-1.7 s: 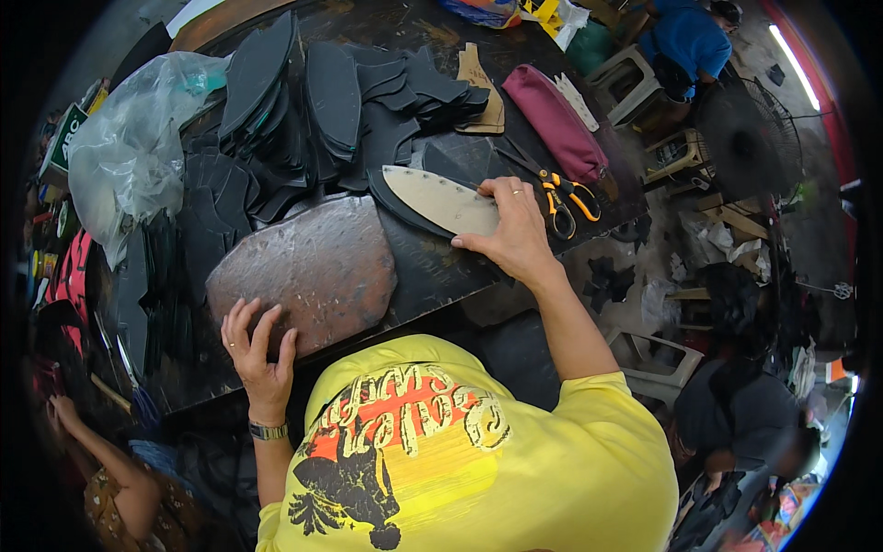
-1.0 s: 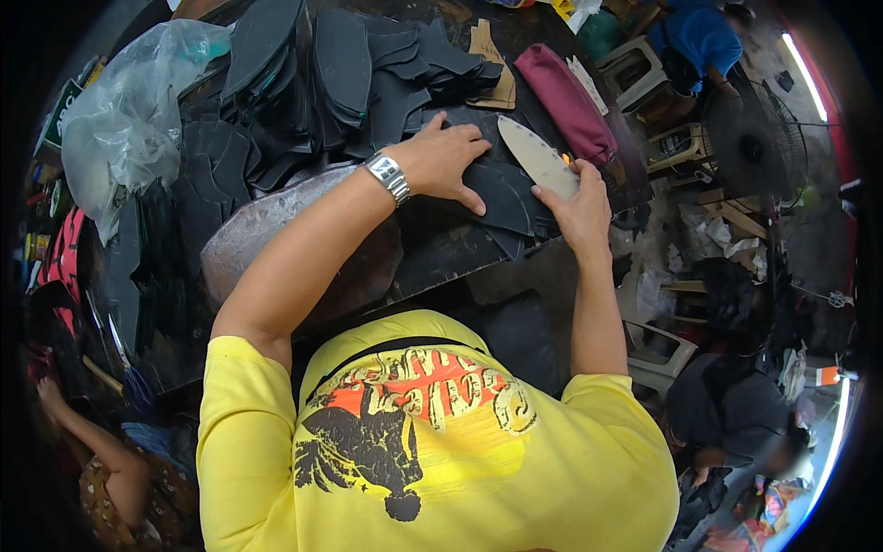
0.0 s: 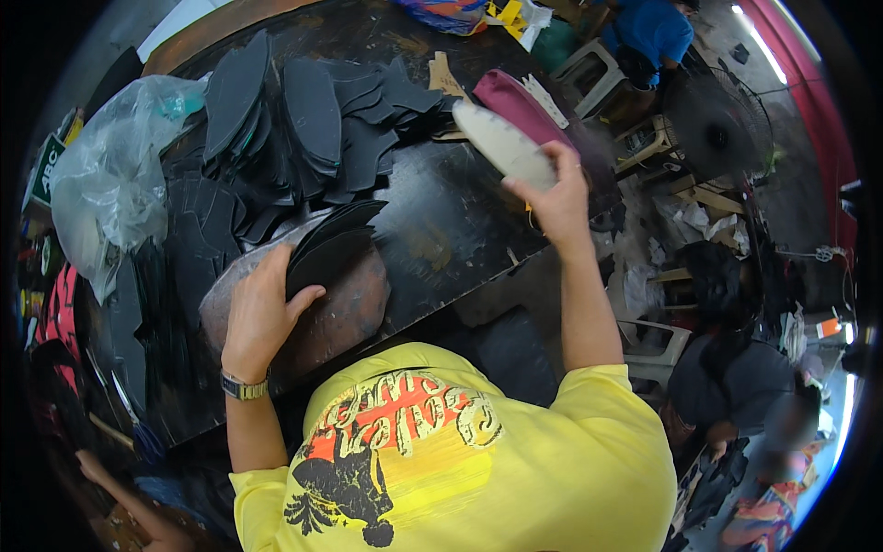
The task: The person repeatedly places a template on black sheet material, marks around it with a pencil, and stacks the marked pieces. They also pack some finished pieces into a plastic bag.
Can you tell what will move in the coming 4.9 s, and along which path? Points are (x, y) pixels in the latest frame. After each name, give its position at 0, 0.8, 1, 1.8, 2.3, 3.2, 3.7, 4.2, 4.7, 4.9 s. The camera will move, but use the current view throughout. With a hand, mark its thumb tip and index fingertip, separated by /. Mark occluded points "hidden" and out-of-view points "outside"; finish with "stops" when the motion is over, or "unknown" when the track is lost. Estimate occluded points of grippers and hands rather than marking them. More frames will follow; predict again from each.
stack of black oval pieces: (331, 241) (348, 255) (338, 283) (316, 311) (335, 68) (289, 102) stops
clear plastic bag: (117, 172) (117, 172) (117, 172) (117, 172) (117, 172) (117, 172) (131, 152) (132, 169) (126, 175) (121, 174)
pencil: (530, 217) (525, 214) (508, 190) (432, 98) (387, 52) (317, 239) (297, 343) (301, 355) (299, 354) (270, 329)
left hand: (318, 291)/(292, 251) (322, 300)/(317, 255) (306, 320)/(299, 278) (301, 333)/(283, 290) (260, 319)/(240, 294) (145, 361)/(137, 335) (135, 180)/(136, 165) (156, 180)/(141, 171) (137, 224)/(140, 202) (110, 239)/(101, 220)
right hand: (511, 180)/(546, 148) (464, 183)/(461, 131) (368, 289)/(354, 238) (363, 307)/(337, 274) (345, 68)/(348, 58) (315, 207)/(306, 188) (299, 337)/(291, 329) (302, 349)/(294, 339) (301, 350)/(291, 340) (273, 325)/(258, 313)

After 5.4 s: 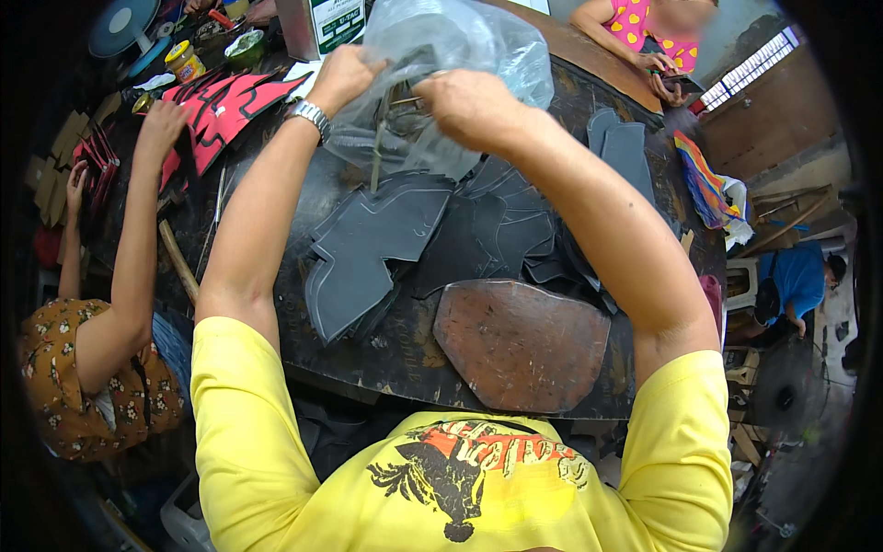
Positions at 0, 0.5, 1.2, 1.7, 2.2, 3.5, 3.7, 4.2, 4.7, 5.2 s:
clear plastic bag: (439, 80) (455, 76) (474, 44) (488, 63) (511, 52) (647, 425) (572, 475) (651, 496) (636, 498) (599, 445)
left hand: (384, 68)/(376, 53) (418, 64)/(404, 29) outside outside (538, 169)/(464, 40) (539, 496)/(595, 395) (548, 545)/(605, 425) (559, 508)/(591, 450) (607, 504)/(644, 454) (620, 511)/(666, 442)
right hand: (440, 105)/(428, 99) (515, 95)/(503, 87) (584, 23)/(571, 9) (544, 36)/outside (506, 20)/outside (742, 402)/(767, 383) (606, 475)/(618, 472) outside/(722, 533) (665, 352)/(670, 334) (724, 378)/(736, 363)

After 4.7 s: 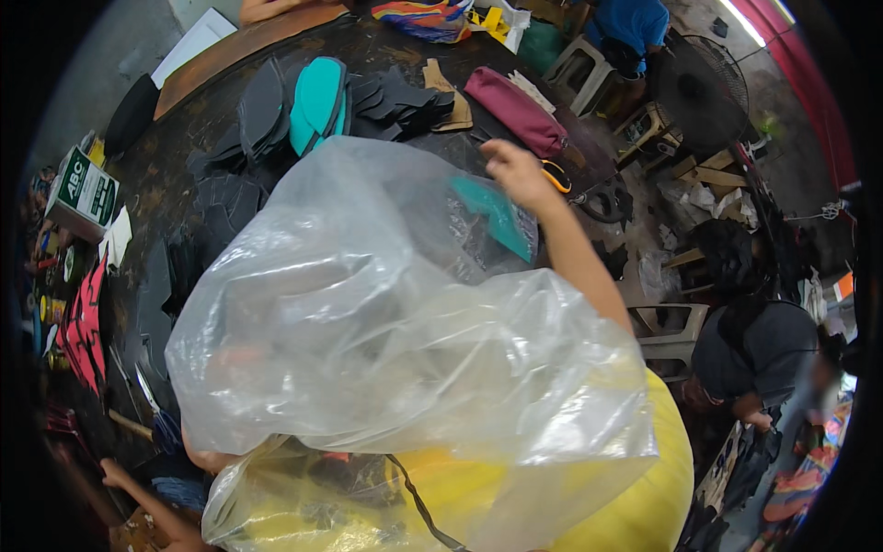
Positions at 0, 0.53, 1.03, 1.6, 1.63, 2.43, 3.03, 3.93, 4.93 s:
clear plastic bag: (407, 331) (394, 303) (414, 365) (443, 352) (441, 352) (465, 261) (467, 243) (340, 319) (341, 316)
left hand: (320, 364)/(317, 279) (321, 365)/(306, 248) (338, 365)/(319, 200) (327, 437)/(286, 235) (324, 436)/(283, 237) (523, 432)/(578, 353) (505, 427)/(544, 324) (174, 341)/(128, 253) (162, 375)/(138, 330)
right hand: (489, 163)/(481, 146) (516, 119)/(511, 94) (501, 275)/(461, 260) (468, 258)/(434, 241) (467, 257)/(433, 240) (439, 229)/(404, 217) (447, 218)/(410, 205) (432, 259)/(379, 243) (566, 112)/(559, 95)

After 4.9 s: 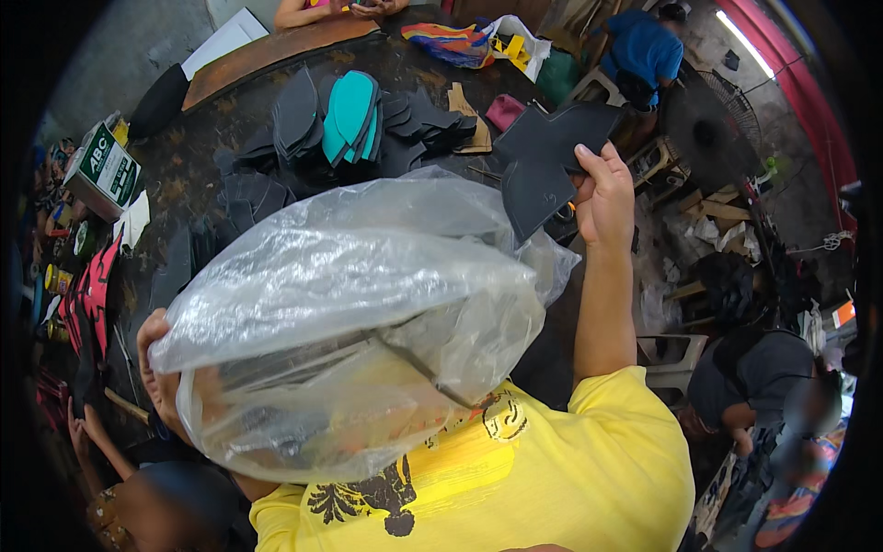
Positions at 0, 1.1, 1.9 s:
clear plastic bag: (359, 317) (308, 343) (351, 365)
angular black sheet piece: (546, 156) (459, 186) hidden
left hand: (175, 354)/(155, 307) (149, 328)/(127, 257) (211, 449)/(159, 314)
right hand: (581, 143)/(575, 127) (398, 358)/(330, 323) (451, 280)/(430, 261)

